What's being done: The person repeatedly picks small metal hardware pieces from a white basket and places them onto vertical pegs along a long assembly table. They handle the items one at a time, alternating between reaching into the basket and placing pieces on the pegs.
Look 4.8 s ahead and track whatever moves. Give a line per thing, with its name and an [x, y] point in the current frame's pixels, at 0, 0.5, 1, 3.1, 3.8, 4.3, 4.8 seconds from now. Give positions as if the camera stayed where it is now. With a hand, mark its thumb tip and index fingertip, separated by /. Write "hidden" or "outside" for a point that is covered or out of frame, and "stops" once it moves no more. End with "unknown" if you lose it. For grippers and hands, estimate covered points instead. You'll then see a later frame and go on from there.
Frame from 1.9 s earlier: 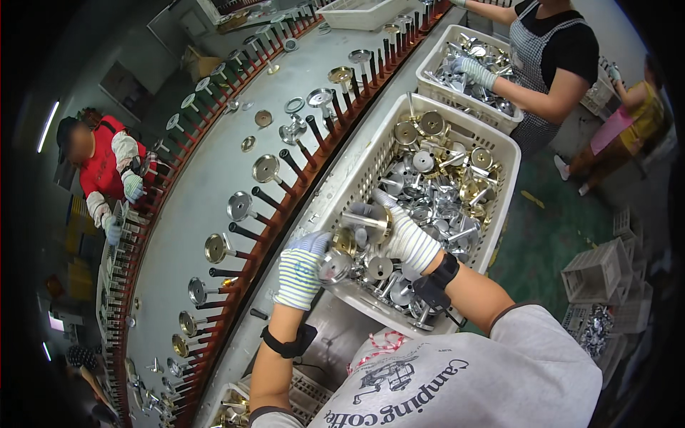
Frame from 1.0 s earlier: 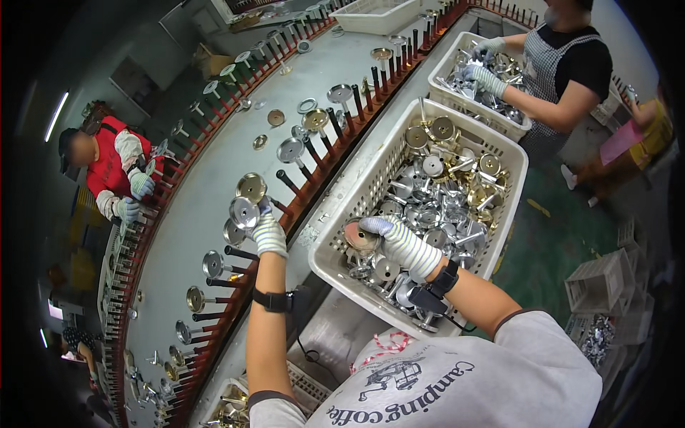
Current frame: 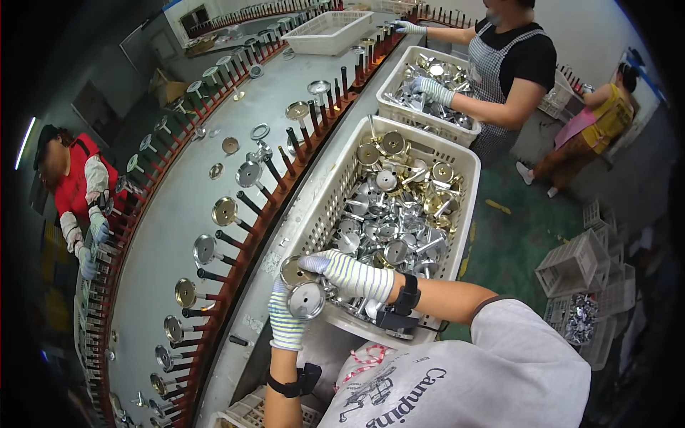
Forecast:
silver disc with stem: [306, 301] [250, 295] [256, 305] [214, 217] [163, 328] stops
copper-tinted gold disc with stem: [296, 272] [282, 267] [278, 274] [174, 311] [174, 311] [174, 311] hidden
gold disc with stem: hidden hidden hidden [306, 228] [283, 267] [296, 292] [212, 246]
gold disc with stem: hidden hidden hidden [322, 219] [311, 234] [306, 252] [214, 216]
gold disc with stem: hidden hidden hidden [340, 239] [335, 257] [331, 277] [329, 255]
left hand: [302, 292]/[296, 277] [297, 278]/[300, 272] [299, 285]/[300, 281] [231, 228]/[231, 231] [292, 272]/[288, 260] [304, 276]/[298, 264] [238, 221]/[231, 211]
right hand: [302, 265]/[297, 278] [385, 165]/[367, 141] [381, 152]/[366, 145] [337, 218]/[311, 210] [321, 228]/[302, 236] [314, 262]/[293, 258] [318, 231]/[306, 238]

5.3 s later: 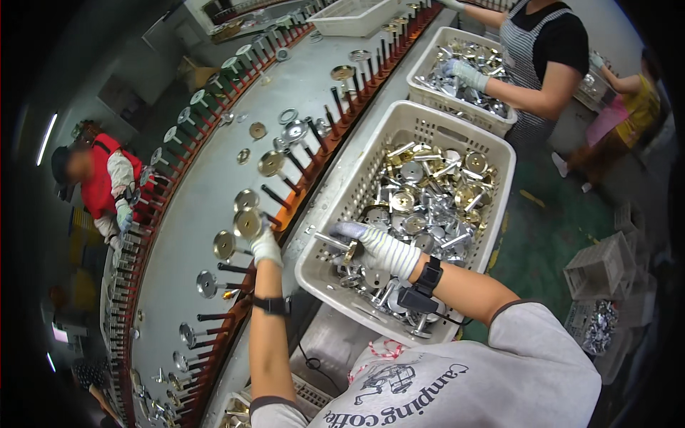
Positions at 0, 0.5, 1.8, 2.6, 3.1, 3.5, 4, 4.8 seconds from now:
gold disc with stem: [248, 223] [322, 275] [291, 293] [239, 277] [258, 307] [255, 210] [196, 332] [196, 332]
gold disc with stem: [350, 250] [318, 253] [261, 258] [217, 267] [196, 315] stops
gold disc with stem: hidden hidden hidden hidden [340, 252] [325, 248] [327, 238] [333, 255]
gold disc with stem: hidden hidden hidden hidden [354, 251] [344, 239] [347, 225] [347, 237]
left hand: [262, 217]/[252, 215] [328, 263]/[323, 249] [302, 265]/[297, 253] [249, 270]/[231, 268] [262, 279]/[266, 276] [270, 201]/[266, 201] [318, 257]/[288, 234] [341, 275]/[324, 252]
right hand: [343, 225]/[332, 230] [344, 222]/[336, 221] [394, 175]/[398, 155] [420, 217]/[408, 192] [378, 225]/[361, 215] [354, 231]/[340, 228] [347, 229]/[335, 222] [344, 236]/[333, 231]

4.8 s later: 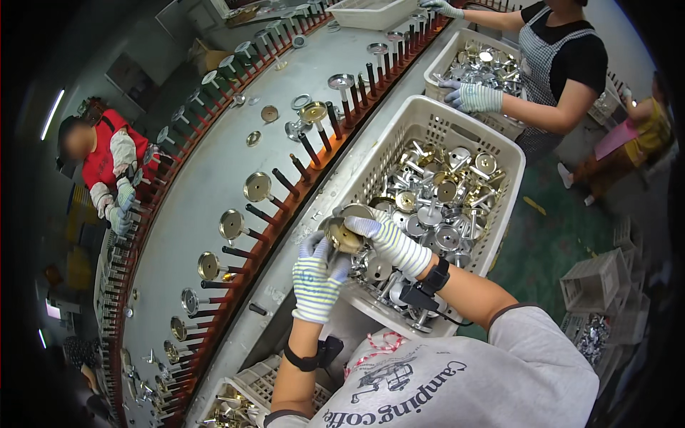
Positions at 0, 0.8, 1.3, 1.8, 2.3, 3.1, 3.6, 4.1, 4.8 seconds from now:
gold disc with stem: [342, 235] [244, 202] [225, 239] [225, 239] [225, 239] [225, 239] hidden hidden hidden
gold disc with stem: [359, 217] [357, 221] [352, 221] [297, 248] [296, 253] [227, 238] [195, 287] stops
silver disc with stem: hidden hidden hidden hidden hidden hidden [311, 257] [291, 236] [206, 244]
gold disc with stem: hidden hidden hidden hidden hidden hidden [387, 249] [378, 255] [376, 258]
left hand: [346, 260]/[330, 235] [260, 208]/[259, 207] [338, 256]/[316, 229] [315, 252]/[311, 240] [317, 253]/[316, 243] [241, 243]/[238, 244] [308, 264]/[292, 239] [330, 233]/[320, 220] [228, 242]/[218, 238]
right hand: [353, 219]/[340, 215] [364, 210]/[348, 212] [360, 211]/[340, 221] [362, 220]/[358, 200] [387, 215]/[385, 196] [401, 204]/[396, 183] [365, 221]/[354, 213] [354, 228]/[341, 222] [351, 234]/[339, 228]

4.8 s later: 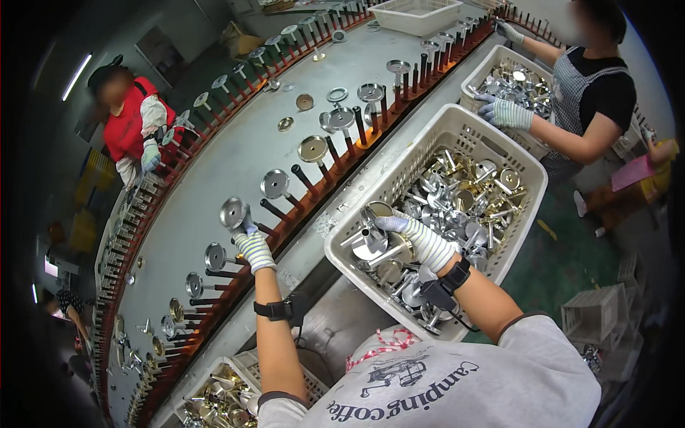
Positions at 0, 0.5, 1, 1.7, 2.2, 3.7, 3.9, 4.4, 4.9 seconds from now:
silver disc with stem: [233, 213] [186, 306] [186, 306] [186, 306] [186, 306] hidden hidden hidden hidden
silver disc with stem: [367, 221] [365, 218] [357, 227] [343, 243] [334, 250] [229, 234] [226, 240] [274, 224] [237, 232]
silver disc with stem: [369, 244] [367, 240] [371, 244] [366, 233] [356, 230] [225, 209] [220, 217] [232, 234] [232, 234]
gold disc with stem: [379, 212] [377, 209] [377, 209] [373, 221] [383, 219] [389, 210] [391, 214] [413, 207] [357, 273]
gold disc with stem: [401, 248] [398, 246] [393, 250] [398, 250] [402, 250] [395, 248] [399, 251] [412, 249] [396, 293]
left hand: [248, 218]/[238, 213] [314, 244]/[297, 224] [354, 249]/[341, 225] [359, 246]/[371, 246] [357, 245]/[345, 225] [245, 221]/[235, 215] [239, 227]/[232, 223] [295, 216]/[289, 210] [248, 235]/[243, 238]
right hand: [382, 221]/[368, 215] [380, 218]/[367, 217] [374, 217]/[364, 210] [369, 229]/[365, 209] [389, 205]/[373, 214] [382, 204]/[369, 221] [386, 207]/[370, 220] [401, 204]/[381, 218] [377, 248]/[361, 260]

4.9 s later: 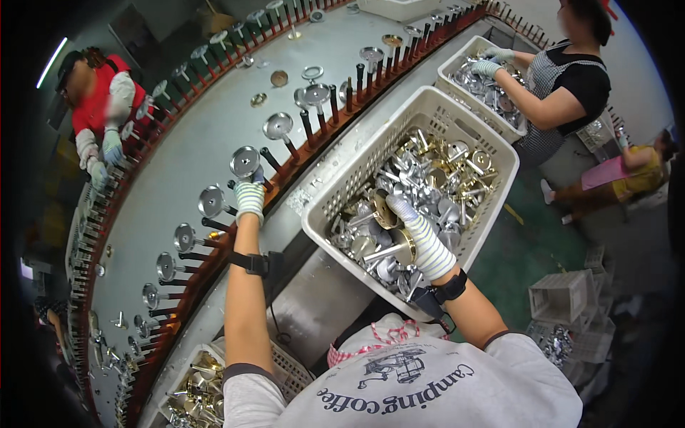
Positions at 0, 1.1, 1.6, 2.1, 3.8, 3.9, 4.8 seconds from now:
gold disc with stem: [382, 209] [345, 310] [339, 347] [328, 348] [178, 239] stops
gold disc with stem: [401, 247] [291, 376] [300, 365] [297, 367] [382, 236] [391, 221] [238, 168]
left hand: [257, 167]/[250, 171] [368, 312]/[366, 306] [349, 349]/[345, 350] [343, 349]/[339, 351] [209, 230]/[201, 229] [237, 221]/[226, 212] [247, 175]/[244, 171]
right hand: [394, 197]/[373, 207] [379, 279]/[389, 293] [382, 272]/[393, 288] [383, 266]/[394, 284] [379, 223]/[376, 246] [383, 211]/[379, 231] [434, 248]/[421, 234]

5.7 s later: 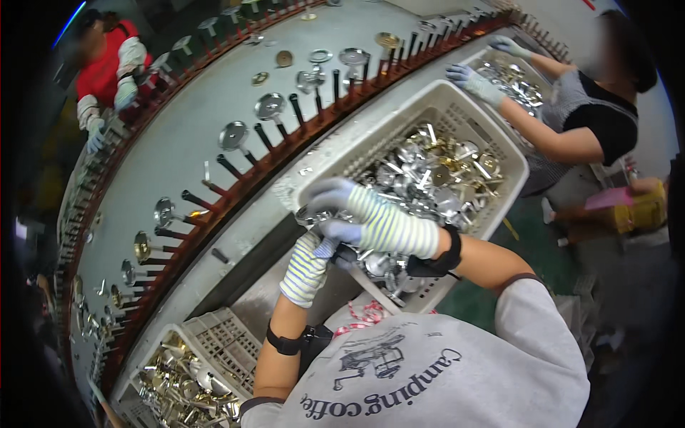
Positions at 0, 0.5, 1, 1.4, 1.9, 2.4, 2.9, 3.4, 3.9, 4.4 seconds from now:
silver disc with stem: [316, 217] [172, 206] [144, 247] [144, 247] [144, 247] hidden hidden hidden hidden hidden
silver disc with stem: hidden hidden [375, 194] [327, 220] [189, 182] [200, 167] [200, 167] hidden hidden hidden
silver disc with stem: hidden hidden hidden hidden hidden [343, 199] [228, 139] [211, 149] stops
silver disc with stem: hidden hidden hidden hidden hidden hidden hidden hidden [369, 175] [282, 104]
bunch of silver and gold stemmed discs: hidden hidden hidden hidden hidden hidden hidden [394, 204] [374, 210] [370, 186]
left hand: [333, 229]/[344, 222] [191, 198]/[193, 198] [266, 223]/[265, 210] [328, 221]/[334, 211] [205, 183]/[203, 178] [341, 222]/[335, 199] [244, 143]/[240, 142] [258, 165]/[243, 155] [368, 170]/[363, 159] [291, 129]/[294, 119]
right hand: [338, 227]/[326, 200] [394, 241]/[398, 226] [380, 208]/[383, 197] [381, 232]/[369, 197] [404, 224]/[382, 191] [353, 188]/[344, 189] [413, 244]/[405, 231] [408, 219]/[401, 204] [381, 184]/[366, 177] [394, 179]/[382, 174]

